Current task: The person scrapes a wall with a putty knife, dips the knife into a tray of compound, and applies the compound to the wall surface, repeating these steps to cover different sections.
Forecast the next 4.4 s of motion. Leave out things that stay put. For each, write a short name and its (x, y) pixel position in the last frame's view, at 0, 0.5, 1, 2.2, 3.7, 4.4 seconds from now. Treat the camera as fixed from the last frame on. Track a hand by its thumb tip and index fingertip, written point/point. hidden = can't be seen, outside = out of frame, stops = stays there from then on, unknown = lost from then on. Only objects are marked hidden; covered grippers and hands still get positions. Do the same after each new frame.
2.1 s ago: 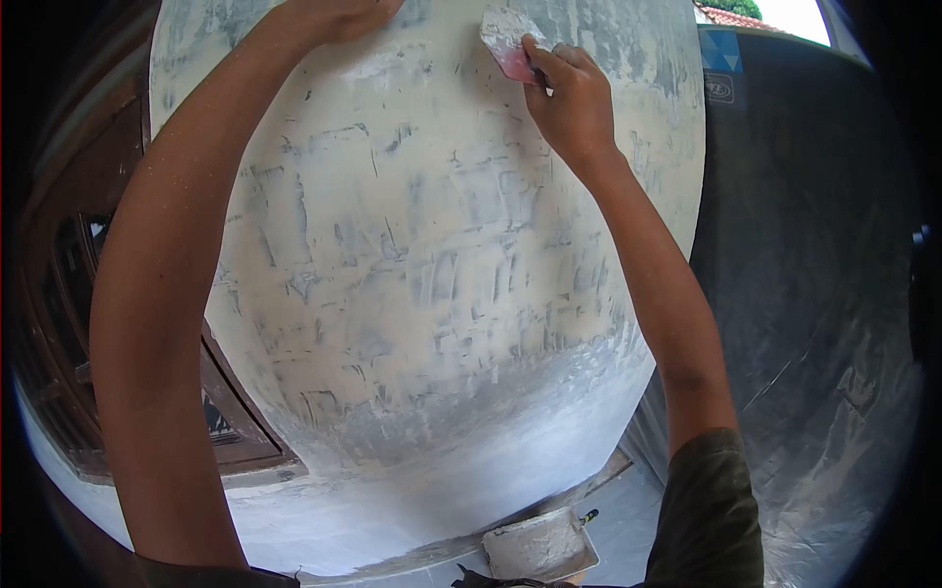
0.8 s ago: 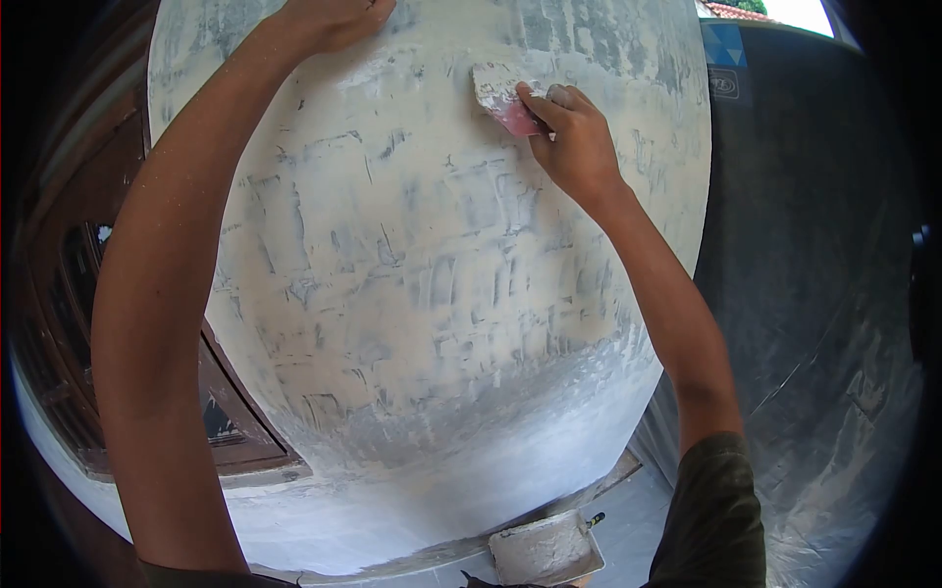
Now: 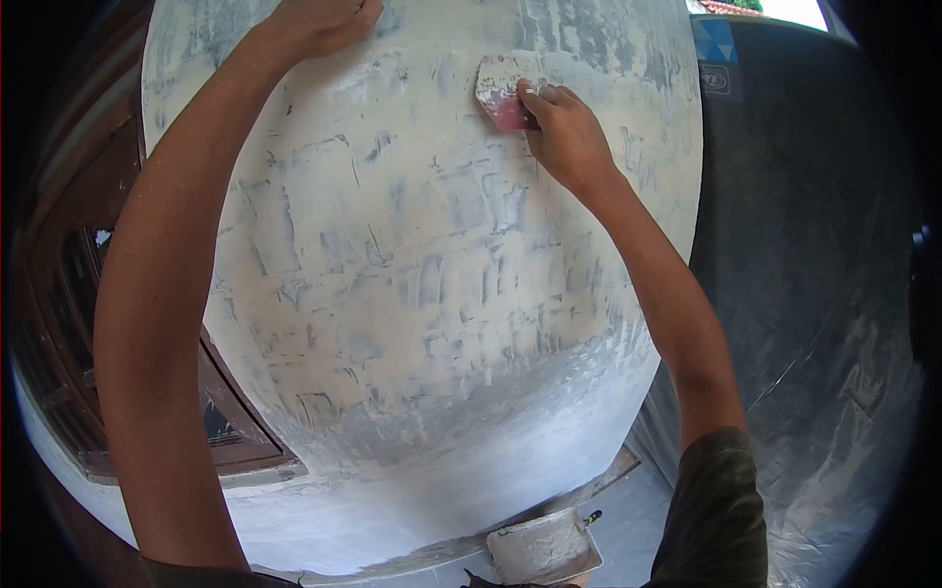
pink putty knife: (508, 94) (494, 28) (509, 95) (514, 87) (503, 98) (516, 115)
right hand: (537, 121)/(522, 88) (525, 46)/(508, 20) (537, 126)/(519, 88) (540, 106)/(523, 73) (526, 128)/(513, 93) (544, 141)/(530, 107)

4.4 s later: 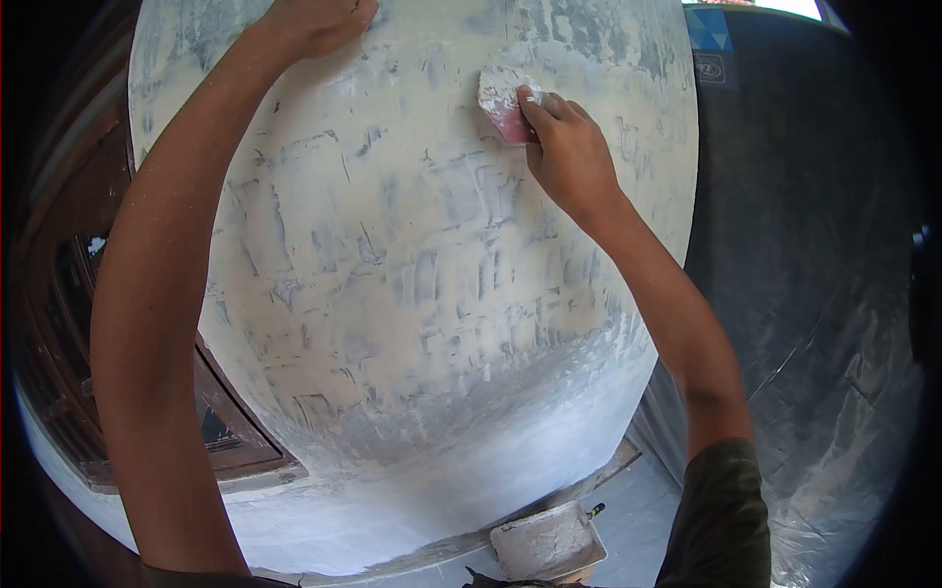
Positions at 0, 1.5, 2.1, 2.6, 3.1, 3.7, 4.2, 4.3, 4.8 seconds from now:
pink putty knife: (509, 106) (620, 197) (605, 387) (573, 503) (567, 557) (551, 566) (558, 558) (558, 553) (548, 567)
left hand: (359, 1)/outside (483, 63)/(466, 4) (547, 388)/(537, 350) (533, 503)/(530, 484) (519, 557)/(517, 548) (525, 566)/(523, 559) stops
right hand: (538, 131)/(523, 97) (622, 218)/(608, 215) (613, 397)/(602, 389) (578, 505)/(574, 504) (572, 554)/(569, 552) (561, 562)/(549, 561) (567, 555)/(558, 556) (567, 549)/(560, 549) (551, 569)/(547, 563)

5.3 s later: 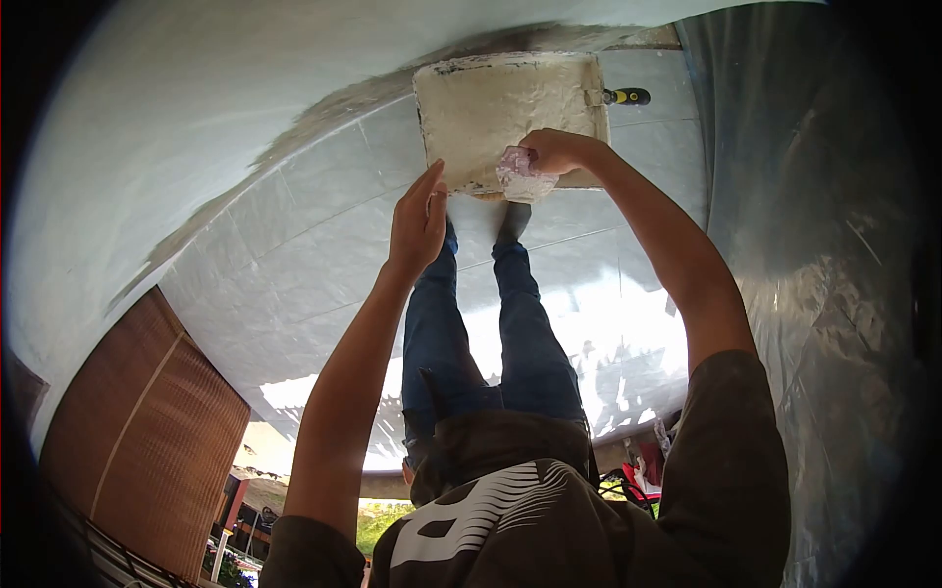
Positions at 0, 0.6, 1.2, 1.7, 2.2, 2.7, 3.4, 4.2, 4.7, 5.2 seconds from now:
pink putty knife: (523, 172) (714, 178) hidden hidden hidden hidden hidden hidden hidden hidden
left hand: (440, 188)/(441, 164) (474, 79)/outside unknown
right hand: (543, 170)/(527, 162) (753, 197)/(712, 141) unknown

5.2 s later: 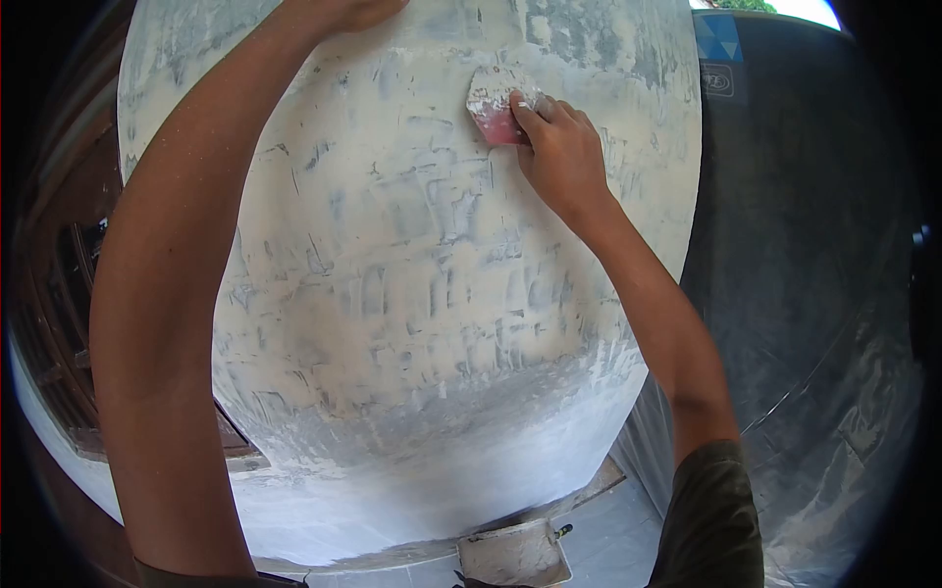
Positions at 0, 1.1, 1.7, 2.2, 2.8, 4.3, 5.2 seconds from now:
pink putty knife: (500, 107) (478, 32) (494, 46) (515, 116) (521, 90) (512, 126) (484, 78)
right hand: (529, 126)/(518, 104) (507, 49)/(505, 38) (527, 74)/(513, 39) (540, 150)/(532, 114) (554, 114)/(539, 86) (540, 150)/(532, 116) (520, 103)/(513, 75)

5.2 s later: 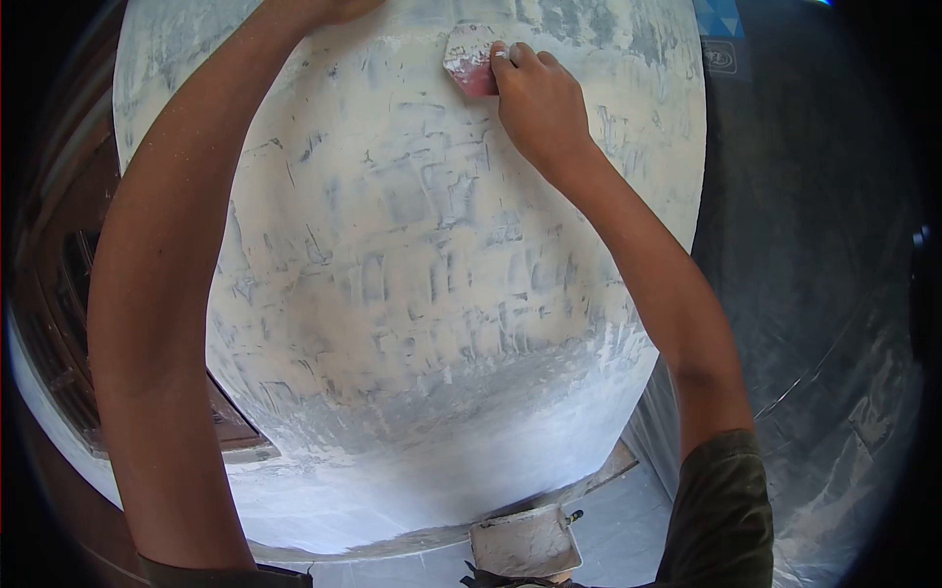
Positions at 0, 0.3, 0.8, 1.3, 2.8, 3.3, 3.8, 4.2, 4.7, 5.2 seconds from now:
pink putty knife: (474, 60) (480, 107) (485, 74) (506, 43) hidden (427, 63) (495, 176) (526, 283) (539, 442) (533, 525)
right hand: (513, 84)/(503, 56) (517, 135)/(510, 105) (516, 101)/(511, 74) (530, 78)/(526, 62) unknown

